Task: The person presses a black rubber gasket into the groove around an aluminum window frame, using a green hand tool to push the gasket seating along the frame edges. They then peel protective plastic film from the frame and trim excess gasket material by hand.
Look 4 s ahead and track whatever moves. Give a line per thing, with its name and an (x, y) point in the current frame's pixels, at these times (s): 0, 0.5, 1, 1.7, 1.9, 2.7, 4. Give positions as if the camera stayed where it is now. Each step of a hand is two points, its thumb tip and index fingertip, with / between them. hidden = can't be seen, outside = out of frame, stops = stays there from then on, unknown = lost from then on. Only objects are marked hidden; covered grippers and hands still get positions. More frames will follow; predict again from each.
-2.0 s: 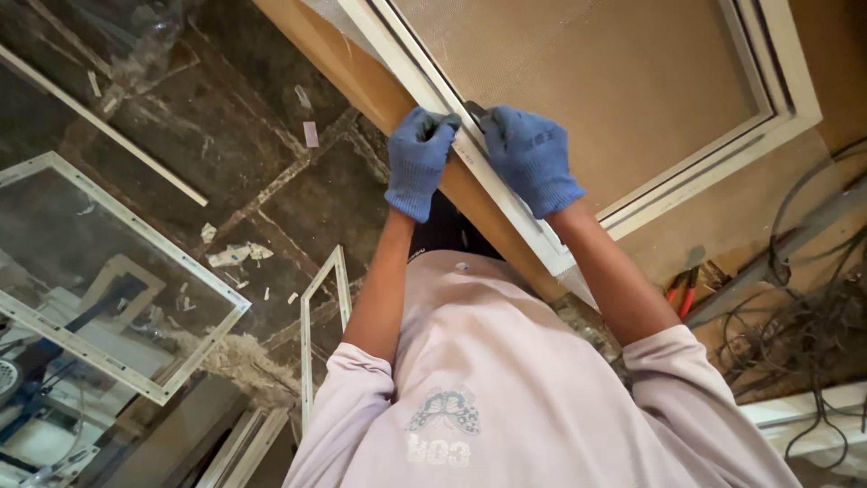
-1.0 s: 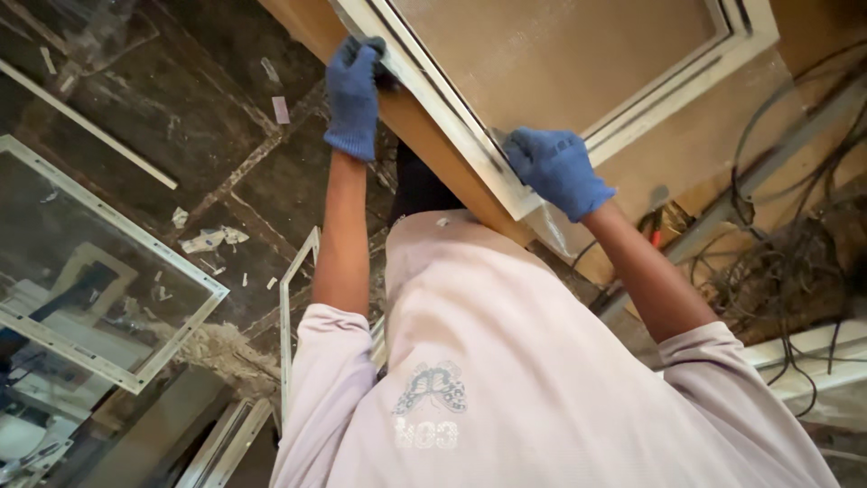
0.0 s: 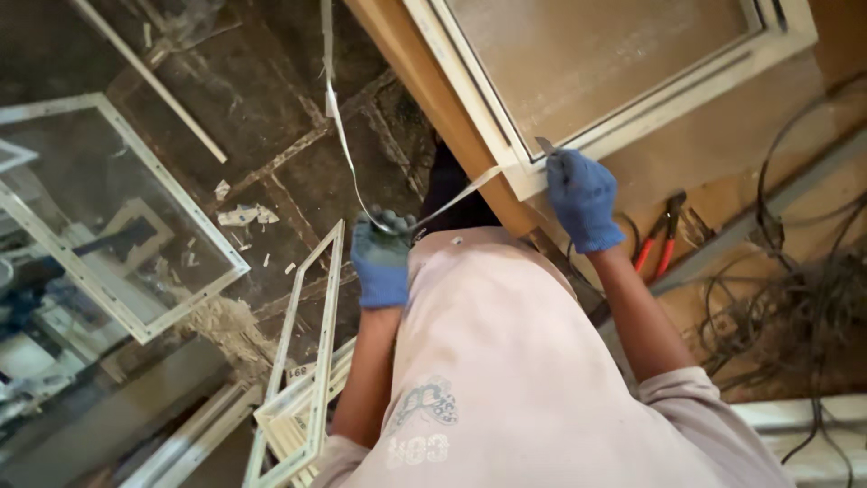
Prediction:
small utility knife blade: (546, 146) (553, 141) (577, 132) (588, 154) (585, 155) (544, 152) (546, 139)
long translucent mesh offcut strip: (366, 210) (370, 85) (332, 60) outside outside (451, 144) (424, 132)
left hand: (366, 219)/(378, 219) (279, 129)/(261, 127) outside outside outside (436, 97)/(403, 73) (507, 136)/(510, 133)
right hand: (552, 159)/(555, 159) (557, 152)/(561, 152) (576, 146)/(579, 149) (587, 162)/(589, 167) (583, 165)/(583, 165) (552, 165)/(554, 162) (550, 152)/(552, 149)

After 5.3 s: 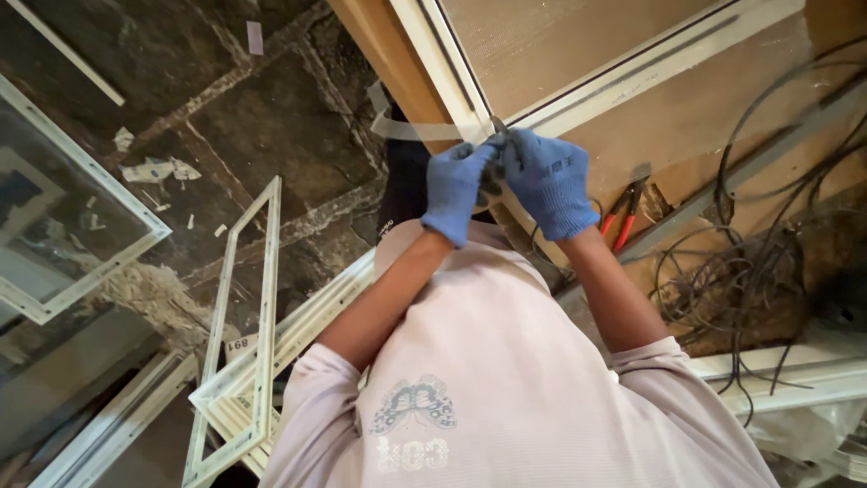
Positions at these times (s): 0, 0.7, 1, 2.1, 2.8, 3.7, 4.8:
small utility knife blade: (499, 127) (501, 150) (502, 163) (504, 148) (584, 157) (594, 174) (501, 154)
left hand: (487, 144)/(490, 161) (483, 146)/(487, 163) (484, 147)/(485, 167) (488, 153)/(488, 171) (480, 154)/(480, 174) stops
right hand: (505, 140)/(511, 143) (502, 171)/(511, 175) (498, 188)/(509, 182) (505, 169)/(510, 170) (592, 159)/(575, 162) (611, 178)/(584, 178) (505, 173)/(505, 164)

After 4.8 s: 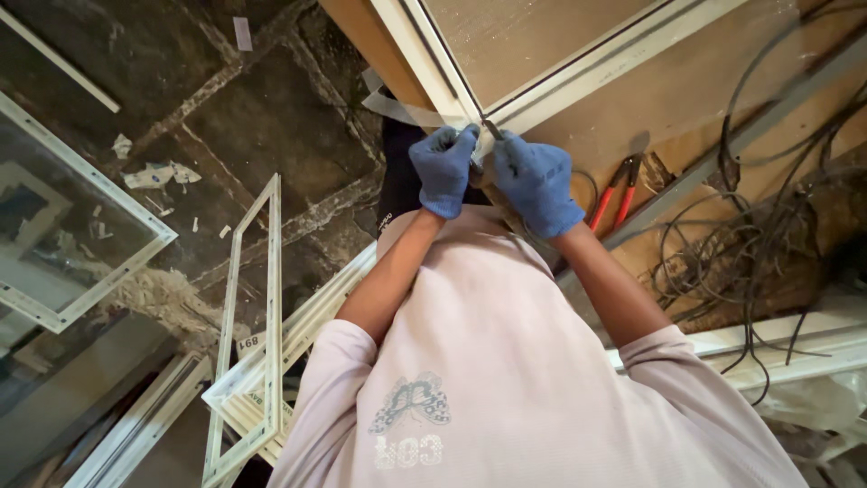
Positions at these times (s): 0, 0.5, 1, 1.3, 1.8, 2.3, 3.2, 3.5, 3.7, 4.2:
white window frame with mesh screen: (539, 38) (539, 38) (539, 38) (539, 38) (539, 38) (539, 38) (539, 38) (539, 38) outside outside
small utility knife blade: (493, 130) (492, 133) (490, 129) (492, 140) (512, 119) (517, 109) (564, 75) outside outside hidden
long translucent mesh offcut strip: (397, 111) (399, 106) (399, 110) (399, 109) (420, 148) (410, 144) (389, 136) hidden hidden hidden
left hand: (472, 128)/(470, 154) (470, 124)/(465, 149) (470, 130)/(467, 153) (465, 129)/(459, 154) (489, 187)/(485, 205) (473, 127)/(478, 114) (504, 173)/(499, 138) (489, 179)/(507, 177) (450, 87)/(424, 74) (489, 162)/(476, 151)
right hand: (498, 149)/(498, 140) (494, 157)/(499, 144) (492, 148)/(495, 139) (489, 164)/(499, 158) (518, 134)/(518, 120) (520, 125)/(521, 109) (565, 93)/(552, 91) outside outside outside

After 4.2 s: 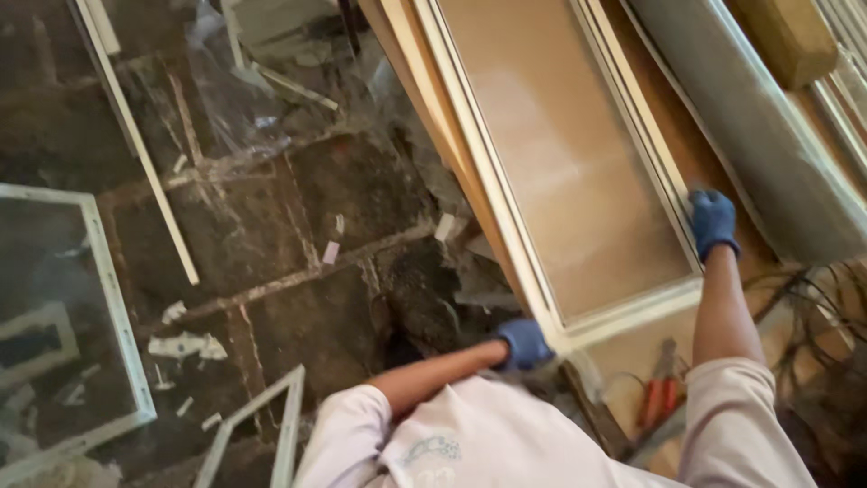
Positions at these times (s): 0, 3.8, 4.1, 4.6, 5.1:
white window frame with mesh screen: (558, 149) (546, 95) (548, 83) stops
small utility knife blade: hidden hidden (480, 115) (454, 112) (456, 113)
left hand: (556, 355)/(541, 349) (452, 119)/(454, 100) (449, 111)/(449, 104) (443, 120)/(447, 107) (443, 123)/(447, 110)
right hand: (686, 177)/(684, 187) (691, 207)/(684, 202) (485, 124)/(485, 126) (458, 118)/(458, 125) (459, 119)/(459, 127)

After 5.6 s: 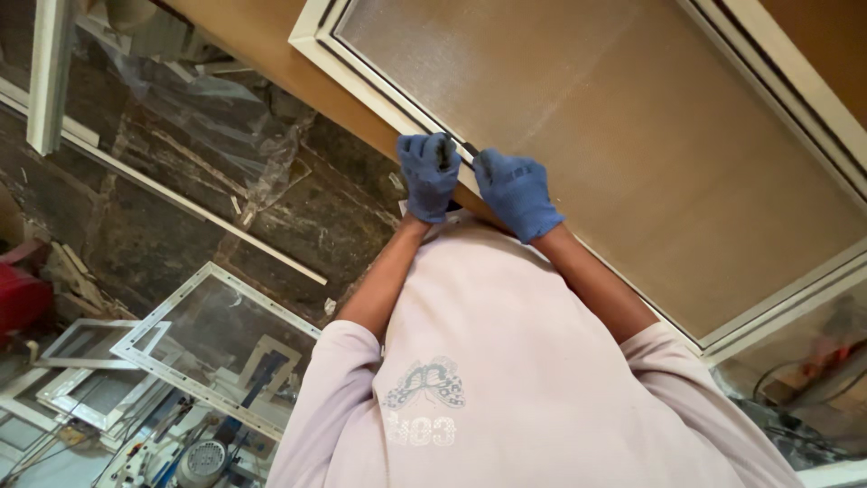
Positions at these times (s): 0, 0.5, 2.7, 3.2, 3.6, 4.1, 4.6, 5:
white window frame with mesh screen: (603, 129) (603, 129) (641, 118) (607, 144) (607, 144) (607, 144) (605, 101) (584, 126)
small utility knife blade: (470, 149) (678, 109) hidden hidden (609, 339) (612, 308) (464, 174) (462, 170)
left hand: (453, 146)/(447, 138) (240, 156)/(241, 148) unknown
right hand: (478, 163)/(484, 168) (676, 104)/(666, 118) (564, 231)/(547, 233) (546, 274)/(539, 268) (628, 312)/(618, 328) (623, 286)/(625, 305) (462, 161)/(474, 179) (464, 158)/(465, 191)

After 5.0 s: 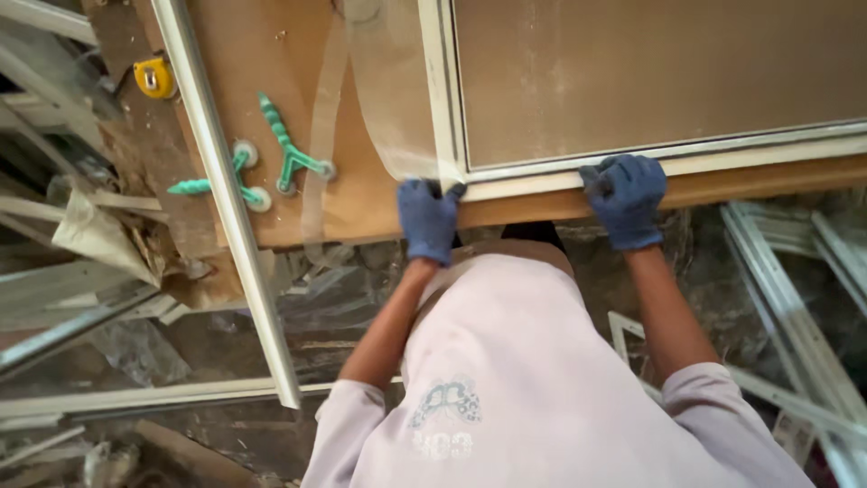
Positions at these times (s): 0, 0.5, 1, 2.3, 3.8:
white window frame with mesh screen: (664, 61) (652, 89) (672, 65) (642, 80) (642, 80)
small utility knife blade: (591, 176) (597, 176) (497, 102) (447, 40) (441, 34)
left hand: (462, 184)/(440, 195) (457, 300)/(451, 294) outside (419, 12)/(413, 6) (412, 8)/outside
right hand: (584, 167)/(609, 188) (582, 179)/(586, 188) (501, 105)/(492, 113) (453, 42)/(462, 44) (441, 39)/(450, 46)

